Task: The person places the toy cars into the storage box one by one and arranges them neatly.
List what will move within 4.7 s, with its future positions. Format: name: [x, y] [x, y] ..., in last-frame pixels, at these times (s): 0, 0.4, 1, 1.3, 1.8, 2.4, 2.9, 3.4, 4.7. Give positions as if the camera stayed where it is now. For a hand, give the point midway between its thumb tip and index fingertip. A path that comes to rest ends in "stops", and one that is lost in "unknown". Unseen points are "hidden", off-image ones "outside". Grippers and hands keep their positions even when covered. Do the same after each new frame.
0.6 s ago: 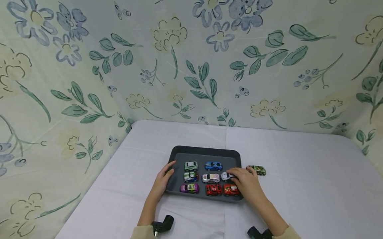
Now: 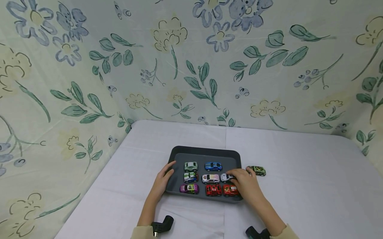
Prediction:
green camouflage toy car: [257, 171] [257, 171] [257, 171] [257, 171] [257, 171] [256, 170] [253, 171] [255, 172] [233, 165]
right hand: [233, 178] [232, 178] [234, 174] [243, 171] [265, 172] [265, 174] [259, 171] [261, 172] [237, 164]

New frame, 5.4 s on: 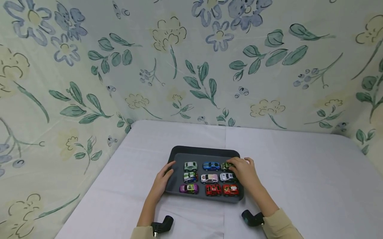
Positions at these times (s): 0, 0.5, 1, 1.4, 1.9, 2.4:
right hand: [231, 165] [230, 166] [231, 166] [244, 167] [280, 170] unknown

